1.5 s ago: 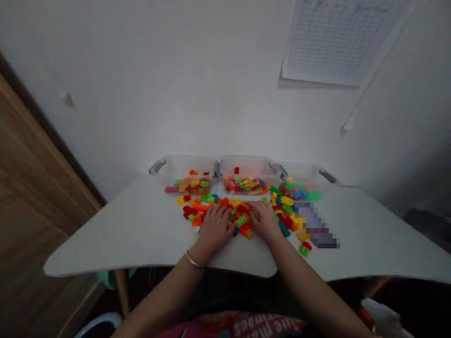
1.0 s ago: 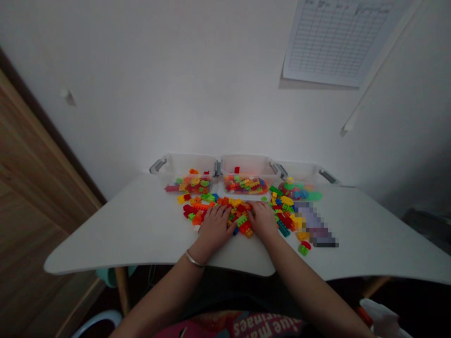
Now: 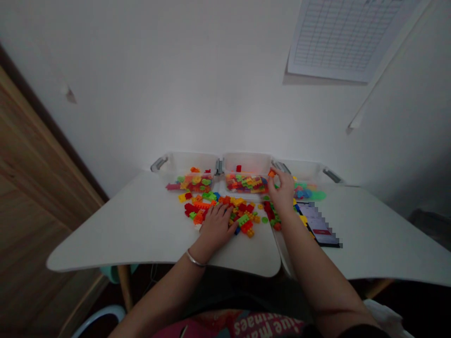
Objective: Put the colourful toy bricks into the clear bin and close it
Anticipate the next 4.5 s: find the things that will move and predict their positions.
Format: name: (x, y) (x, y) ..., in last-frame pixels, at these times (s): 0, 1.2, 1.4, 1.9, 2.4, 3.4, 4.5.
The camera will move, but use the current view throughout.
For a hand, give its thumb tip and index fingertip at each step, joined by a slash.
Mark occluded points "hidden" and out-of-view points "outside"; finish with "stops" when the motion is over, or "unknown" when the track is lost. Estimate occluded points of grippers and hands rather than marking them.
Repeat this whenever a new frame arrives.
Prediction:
red brick: hidden hidden (250, 208) (250, 208) (251, 207) (274, 188) hidden
right hand: (271, 178)/(270, 170) (262, 193)/(259, 183) (257, 209)/(251, 205) (256, 211)/(251, 209) (253, 211)/(249, 208) (275, 194)/(272, 193) (272, 180)/(273, 170)

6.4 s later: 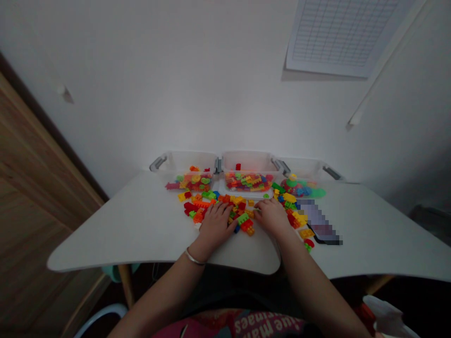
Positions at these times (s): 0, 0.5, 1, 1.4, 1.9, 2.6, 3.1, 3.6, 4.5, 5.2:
light green brick: hidden hidden hidden hidden (232, 209) (217, 179) (200, 167) hidden hidden hidden
small yellow brick: hidden hidden hidden hidden hidden hidden (260, 204) (257, 208) (255, 207) (248, 211)
left hand: (236, 219)/(233, 206) (236, 219)/(232, 206) (236, 219)/(233, 206) (236, 219)/(233, 206) (234, 212)/(237, 207) (216, 182)/(217, 181) (202, 170)/(202, 168) (202, 171)/(201, 173) (230, 199)/(233, 201) (246, 212)/(246, 214)
right hand: (255, 210)/(255, 209) (256, 208)/(255, 208) (256, 209)/(252, 205) (255, 210)/(254, 208) (255, 206)/(251, 201) (259, 206)/(259, 197) (263, 205)/(262, 200) (256, 209)/(261, 203) (255, 207)/(255, 204) (248, 212)/(245, 208)

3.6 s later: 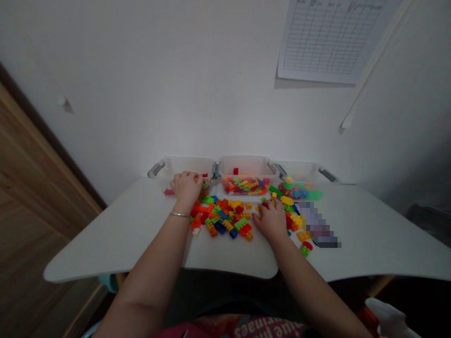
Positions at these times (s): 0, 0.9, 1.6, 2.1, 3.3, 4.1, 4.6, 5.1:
small yellow brick: (255, 212) (252, 211) (246, 216) hidden hidden hidden hidden hidden
small light green brick: (264, 200) (264, 200) (264, 200) (264, 200) (264, 200) (262, 198) (257, 202) (239, 210)
left hand: (200, 177)/(199, 178) (228, 204)/(231, 206) (243, 216)/(243, 219) unknown
right hand: (254, 213)/(259, 207) (253, 211)/(252, 208) (246, 216)/(243, 212) (249, 215)/(244, 213) (261, 207)/(265, 198) (262, 201)/(262, 200) (261, 201)/(259, 200) (244, 215)/(241, 216)

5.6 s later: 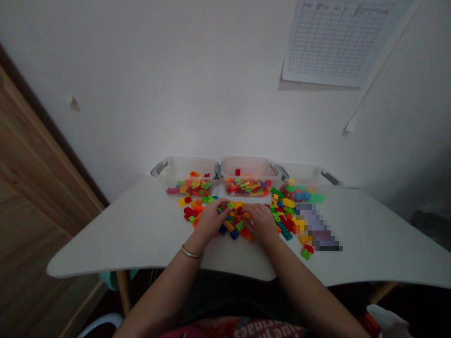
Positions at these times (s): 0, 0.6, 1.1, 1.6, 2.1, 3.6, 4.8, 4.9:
small light green brick: (230, 206) (197, 173) hidden hidden hidden hidden hidden hidden
left hand: (229, 209)/(230, 203) (197, 175)/(196, 171) (203, 180)/(205, 177) (232, 216)/(240, 214) (233, 215)/(235, 210) (239, 210)/(240, 211) stops
right hand: (243, 215)/(241, 213) (248, 215)/(242, 213) (242, 217)/(237, 213) (249, 214)/(242, 210) (251, 214)/(244, 209) (257, 209)/(252, 204) stops

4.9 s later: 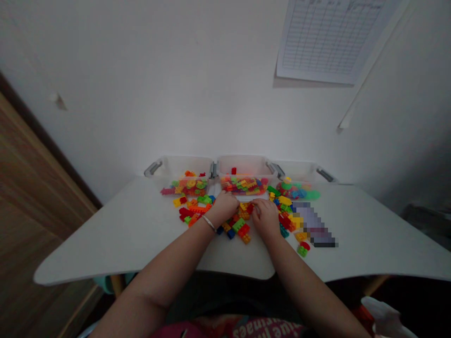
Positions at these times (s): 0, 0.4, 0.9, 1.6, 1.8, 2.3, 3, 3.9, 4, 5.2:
yellow brick: hidden (238, 200) (232, 186) (192, 174) hidden hidden hidden hidden hidden hidden
left hand: (236, 209)/(234, 208) (236, 210)/(236, 206) (234, 192)/(235, 187) (194, 177)/(194, 181) (194, 177)/(195, 180) (213, 200)/(215, 197) (210, 216)/(213, 218) (221, 208)/(223, 211) (223, 208)/(226, 211) (232, 211)/(236, 205)
right hand: (256, 208)/(250, 204) (255, 208)/(250, 204) (255, 209)/(249, 205) (253, 209)/(247, 209) (253, 209)/(246, 209) (252, 210)/(246, 210) (251, 210)/(245, 210) (249, 208)/(242, 207) (248, 207)/(241, 206) (241, 209)/(240, 212)

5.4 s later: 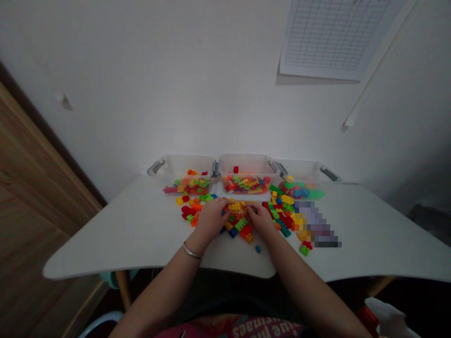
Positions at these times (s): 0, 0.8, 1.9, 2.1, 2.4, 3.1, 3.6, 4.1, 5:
small blue oval piece: (258, 249) (258, 249) (252, 239) (252, 238) (239, 213) (245, 207) (293, 174) hidden hidden
left hand: (229, 211)/(231, 205) (223, 215)/(229, 210) (259, 253)/(259, 253) (251, 239)/(252, 236) (236, 216)/(237, 211) (223, 212)/(221, 208) stops
right hand: (245, 207)/(242, 208) (248, 208)/(242, 206) (255, 207)/(249, 206) (254, 207)/(248, 207) (247, 215)/(240, 211) (247, 209)/(243, 206) (294, 176)/(293, 174) (293, 177)/(295, 179) (293, 174)/(296, 182)

